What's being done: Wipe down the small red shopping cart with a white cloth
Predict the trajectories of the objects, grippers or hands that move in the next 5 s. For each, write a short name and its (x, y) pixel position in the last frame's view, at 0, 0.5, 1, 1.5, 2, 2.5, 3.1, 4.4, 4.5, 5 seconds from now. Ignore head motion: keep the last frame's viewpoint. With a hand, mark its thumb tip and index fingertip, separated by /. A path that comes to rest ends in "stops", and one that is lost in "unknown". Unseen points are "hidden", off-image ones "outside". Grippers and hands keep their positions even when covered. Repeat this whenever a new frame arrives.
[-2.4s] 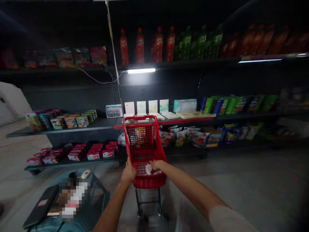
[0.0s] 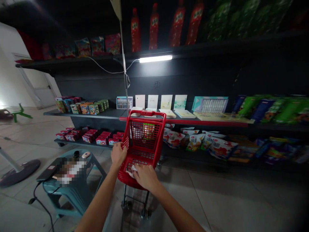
small red shopping cart: (142, 148) (140, 151) (140, 152) (143, 152) (146, 151) (146, 154) (146, 154) (164, 150) (164, 149) (160, 149)
white cloth: (132, 171) (128, 176) (150, 151) (151, 163) (156, 157) (156, 160) (165, 151) (164, 165) (161, 163) (165, 162)
left hand: (124, 147)/(123, 145) (121, 146)/(119, 146) (123, 148)/(122, 147) (125, 149)/(124, 147) (128, 147)/(127, 146) (131, 146)/(131, 144) (138, 178)/(131, 181) (142, 164)/(137, 172) (141, 161)/(137, 169) (139, 160)/(136, 166)
right hand: (135, 172)/(136, 170) (131, 176)/(131, 172) (154, 151)/(150, 149) (153, 167)/(150, 165) (159, 159)/(155, 155) (160, 160)/(157, 158) (174, 153)/(170, 147) (154, 170)/(155, 167) (156, 167)/(157, 164) (161, 167)/(165, 162)

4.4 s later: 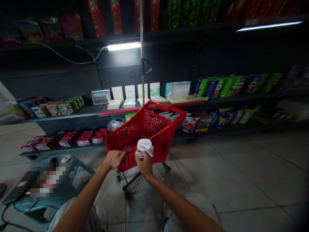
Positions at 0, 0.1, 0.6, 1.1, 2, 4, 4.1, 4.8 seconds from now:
small red shopping cart: (143, 134) (143, 133) (140, 135) (140, 135) (141, 134) (138, 133) (137, 134) (133, 137)
white cloth: (144, 148) (142, 147) (146, 145) (127, 154) (119, 159) (149, 140) (161, 132) (152, 128)
left hand: (125, 152)/(122, 160) (124, 150)/(122, 158) (123, 149)/(121, 156) (119, 147)/(118, 152) (119, 143)/(116, 149) (134, 138)/(131, 141) (133, 138)/(130, 141) (122, 137)/(123, 142)
right hand: (137, 154)/(138, 151) (138, 151)/(139, 148) (143, 150)/(146, 145) (135, 155)/(130, 152) (126, 160)/(122, 158) (147, 141)/(149, 139) (159, 136)/(164, 133) (162, 130)/(153, 126)

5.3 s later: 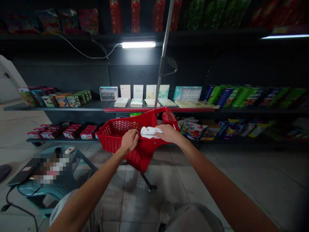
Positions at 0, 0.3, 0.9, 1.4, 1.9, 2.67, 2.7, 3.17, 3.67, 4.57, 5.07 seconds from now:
small red shopping cart: (137, 139) (134, 140) (131, 139) (130, 140) (129, 138) (127, 141) (127, 142) (123, 142) (122, 142) (123, 144) (119, 141)
white cloth: (150, 132) (146, 135) (146, 128) (153, 118) (137, 135) (135, 133) (134, 133) (143, 129) (161, 115) (149, 132) (127, 139)
left hand: (138, 134)/(139, 134) (140, 135)/(139, 140) (132, 138)/(128, 144) (122, 138)/(118, 143) (116, 136)/(118, 140) (107, 135)/(107, 141) (106, 135)/(106, 141) (111, 135)/(111, 138) (128, 144)/(122, 145) (112, 141)/(115, 138) (87, 134)/(94, 130)
right hand: (157, 133)/(156, 134) (149, 137)/(151, 138) (149, 120)/(147, 119) (155, 114)/(157, 110) (139, 145)/(138, 145) (138, 143)/(134, 141) (138, 143)/(135, 141) (147, 129)/(150, 130) (176, 105)/(170, 102) (149, 127)/(150, 122) (127, 138)/(129, 133)

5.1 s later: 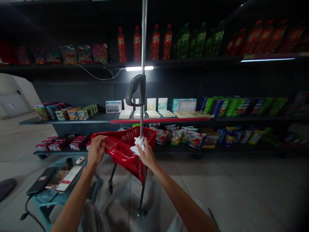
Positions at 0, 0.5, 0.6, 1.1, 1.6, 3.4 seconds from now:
small red shopping cart: (128, 150) (132, 149) (132, 148) (135, 149) (133, 146) (132, 145)
white cloth: (138, 146) (124, 145) (124, 145) (120, 147) (148, 154) (148, 145)
left hand: (105, 143)/(109, 139) (120, 150)/(120, 144) (118, 149)/(119, 145) (113, 146)/(115, 145) (105, 141)/(106, 140) (125, 165)/(127, 160)
right hand: (137, 144)/(138, 141) (124, 147)/(123, 143) (123, 147)/(122, 143) (123, 146)/(122, 145) (150, 149)/(149, 147) (143, 147)/(139, 143)

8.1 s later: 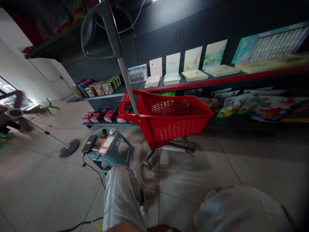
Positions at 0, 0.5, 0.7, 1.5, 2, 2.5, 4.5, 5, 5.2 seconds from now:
small red shopping cart: (165, 120) (165, 120) (165, 120) (162, 116) (164, 116) (167, 114) (169, 117) (167, 116) (166, 116)
white cloth: hidden hidden hidden (187, 114) (204, 127) (162, 118) (162, 146) (196, 127) (217, 123)

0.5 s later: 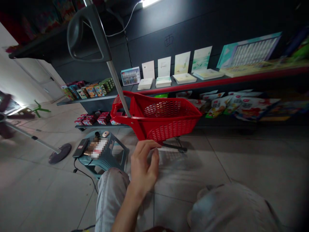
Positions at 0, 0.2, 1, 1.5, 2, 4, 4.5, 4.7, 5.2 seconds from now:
white cloth: hidden hidden (178, 116) (194, 128) (154, 121) (156, 148) (186, 128) (205, 123) (171, 134)
left hand: (155, 150)/(162, 149) (151, 132)/(155, 127) (144, 123)/(145, 116) (144, 122)/(146, 115) (152, 120)/(152, 114) (155, 120)/(153, 120) (153, 118)/(149, 120) (150, 118)/(147, 120) (148, 117)/(145, 119)

